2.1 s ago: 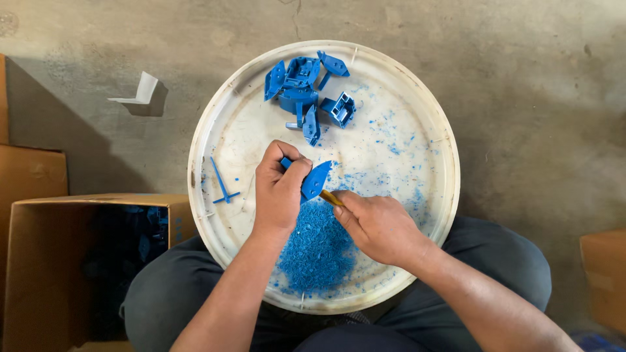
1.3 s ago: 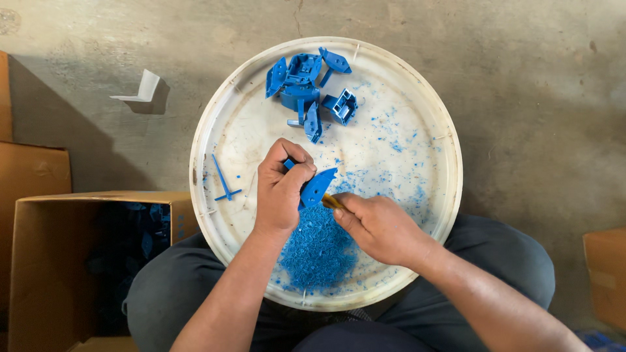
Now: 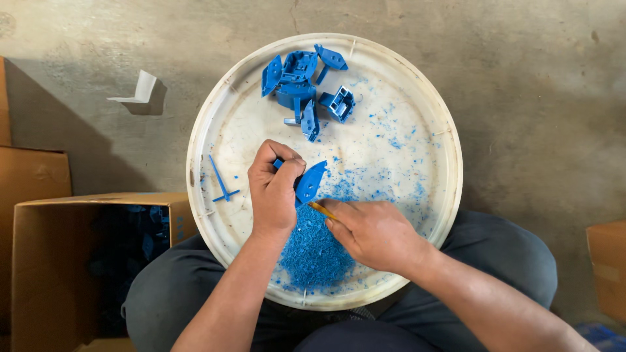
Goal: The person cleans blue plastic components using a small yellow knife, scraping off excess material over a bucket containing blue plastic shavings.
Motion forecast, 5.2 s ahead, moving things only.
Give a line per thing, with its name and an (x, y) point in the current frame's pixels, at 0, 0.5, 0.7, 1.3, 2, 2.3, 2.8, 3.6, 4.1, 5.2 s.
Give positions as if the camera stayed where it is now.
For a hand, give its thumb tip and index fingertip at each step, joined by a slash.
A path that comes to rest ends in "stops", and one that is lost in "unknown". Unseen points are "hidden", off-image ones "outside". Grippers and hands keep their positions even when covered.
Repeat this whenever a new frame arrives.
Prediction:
small yellow utility knife: (322, 210) (343, 189) (362, 173) (363, 168) (341, 201) (344, 202) (342, 201) (336, 197) (338, 182) (341, 181)
blue plastic component: (306, 180) (299, 170) (329, 185) (337, 186) (320, 191) (321, 193) (322, 194) (319, 189) (320, 187) (321, 184)
left hand: (297, 164)/(294, 164) (291, 152)/(285, 155) (322, 169)/(317, 168) (355, 208)/(334, 169) (338, 225)/(338, 181) (337, 225)/(338, 183) (337, 223)/(339, 182) (346, 215)/(335, 179) (357, 195)/(330, 164) (357, 199)/(332, 167)
right hand: (329, 224)/(321, 203) (342, 204)/(361, 209) (351, 189)/(353, 189) (356, 186)/(355, 195) (348, 207)/(347, 196) (347, 212)/(349, 196) (344, 212)/(348, 197) (346, 205)/(346, 189) (355, 195)/(350, 179) (354, 193)/(348, 178)

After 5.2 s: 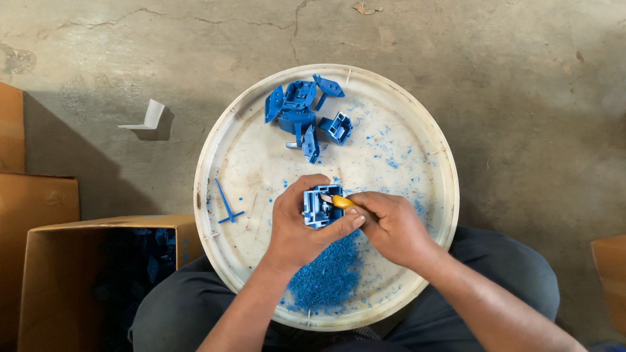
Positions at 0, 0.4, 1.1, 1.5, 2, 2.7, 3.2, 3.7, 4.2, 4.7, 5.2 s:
left hand: (357, 219)/(332, 189) (347, 230)/(332, 190) (347, 234)/(333, 193) (349, 235)/(334, 195) (350, 234)/(336, 195) (340, 219)/(331, 192) (336, 219)/(332, 191) (347, 220)/(333, 188) (357, 212)/(328, 184) stops
right hand: (354, 214)/(347, 199) (352, 220)/(351, 208) (349, 223)/(350, 209) (352, 222)/(352, 210) (351, 222)/(351, 209) (357, 212)/(359, 214) (351, 210)/(359, 214) (351, 210)/(350, 190) (359, 206)/(354, 202) (360, 212)/(353, 210) (354, 215)/(348, 219)

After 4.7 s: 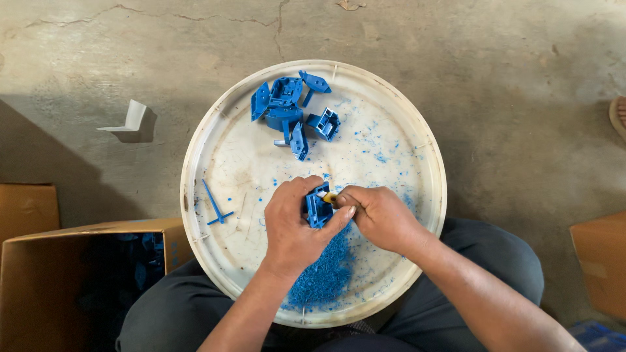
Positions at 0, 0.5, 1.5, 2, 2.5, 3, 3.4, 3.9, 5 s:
small yellow utility knife: (331, 198) (327, 201) (332, 199) (333, 215) (338, 211) (336, 215) (334, 209) (336, 210) (334, 215)
left hand: (348, 209)/(321, 184) (345, 207)/(321, 184) (342, 209)/(318, 185) (337, 229)/(325, 193) (334, 234)/(326, 193) (337, 239)/(329, 196) (347, 227)/(324, 190) (344, 232)/(325, 192) (342, 237)/(325, 194)
right hand: (349, 207)/(343, 205) (343, 210)/(338, 213) (349, 207)/(339, 190) (342, 219)/(338, 220) (341, 221)/(339, 204) (338, 225)/(336, 207) (347, 216)/(339, 203) (343, 214)/(342, 211) (342, 221)/(343, 215)

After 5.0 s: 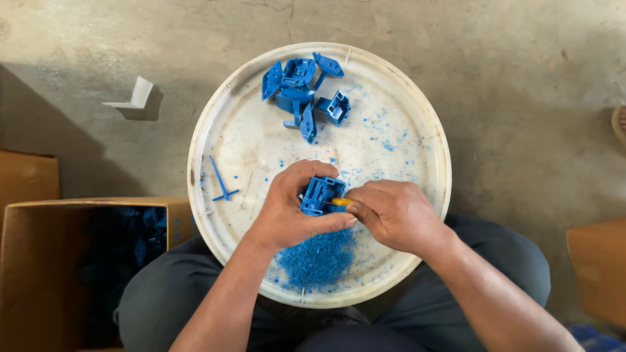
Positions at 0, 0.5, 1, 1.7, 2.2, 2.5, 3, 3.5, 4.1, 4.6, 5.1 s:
small yellow utility knife: (341, 201) (372, 181) (372, 187) (357, 190) (343, 198) (334, 211) (370, 188) (378, 194) (382, 192) (371, 190) (368, 198)
blue plastic component: (322, 196) (336, 189) (331, 193) (312, 189) (311, 193) (310, 192) (324, 193) (342, 204) (346, 204) (327, 198) (330, 201)
left hand: (349, 223)/(335, 179) (334, 206)/(333, 165) (320, 181)/(323, 162) (317, 162)/(316, 163) (321, 182)/(315, 171) (318, 179)/(311, 166) (300, 152)/(309, 154) (330, 167)/(337, 164) (332, 163)/(339, 163) (312, 160)/(315, 158) (317, 156)/(322, 158)
right hand: (349, 207)/(350, 201) (352, 199)/(355, 164) (354, 202)/(354, 184) (360, 200)/(349, 180) (347, 197)/(348, 198) (342, 215)/(343, 218) (359, 193)/(356, 182) (352, 205)/(355, 187) (357, 200)/(363, 191) (360, 194)/(356, 187) (353, 190)/(355, 191)

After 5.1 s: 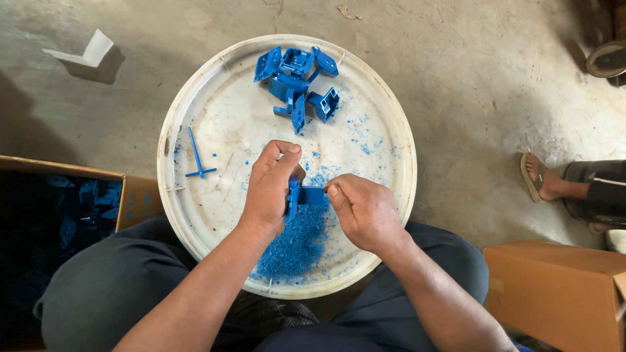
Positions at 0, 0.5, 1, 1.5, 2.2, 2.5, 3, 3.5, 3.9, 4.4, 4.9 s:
small yellow utility knife: (339, 198) (336, 205) (386, 202) (284, 148) (377, 129) (377, 180) (351, 165) (351, 177) (344, 183) (344, 186) (339, 191)
blue plastic component: (302, 198) (298, 190) (363, 153) outside hidden hidden hidden hidden hidden hidden hidden
blue plastic component: (325, 104) (325, 104) (325, 104) (325, 104) (352, 135) (347, 174) (320, 173) (319, 186) (320, 192) stops
left hand: (296, 151)/(299, 153) (287, 142)/(290, 147) (308, 124)/(317, 134) (358, 178)/(356, 163) (351, 187)/(336, 153) (352, 188)/(348, 160) (314, 164)/(326, 156) (319, 152)/(319, 147) (317, 161)/(319, 150) stops
right hand: (330, 187)/(329, 189) (318, 213)/(325, 208) (388, 155)/(386, 160) (272, 169)/(264, 135) (353, 134)/(370, 128) (358, 169)/(357, 168) (352, 170)/(342, 164) (324, 214)/(338, 172) (318, 225)/(337, 184) (317, 224)/(339, 184) (313, 219)/(339, 194)

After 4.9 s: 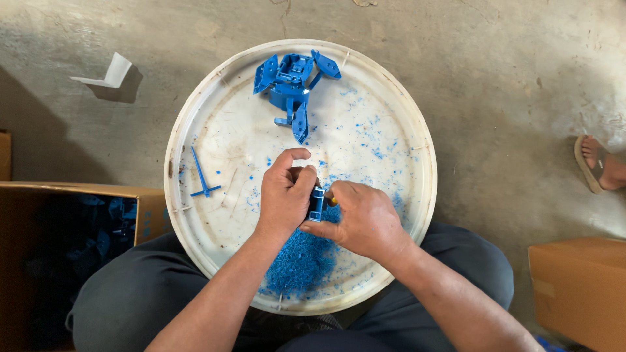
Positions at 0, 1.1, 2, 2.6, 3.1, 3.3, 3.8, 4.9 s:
small yellow utility knife: (333, 200) (346, 191) (338, 197) (348, 192) (339, 189) (337, 195) stops
blue plastic component: (316, 203) (313, 191) (316, 196) (314, 190) (321, 187) (321, 189) (318, 188) (314, 180)
left hand: (311, 169)/(313, 159) (300, 160)/(311, 171) (309, 165)/(313, 185) (293, 159)/(300, 185) (304, 163)/(306, 187) (306, 163)/(307, 187) (305, 158)/(304, 184) (320, 185)/(313, 178)
right hand: (304, 232)/(334, 203) (326, 197)/(333, 196) (311, 215)/(339, 200) (317, 212)/(340, 200) (313, 209)/(338, 189) (314, 210)/(338, 194) (313, 207)/(338, 201) (314, 204)/(338, 206)

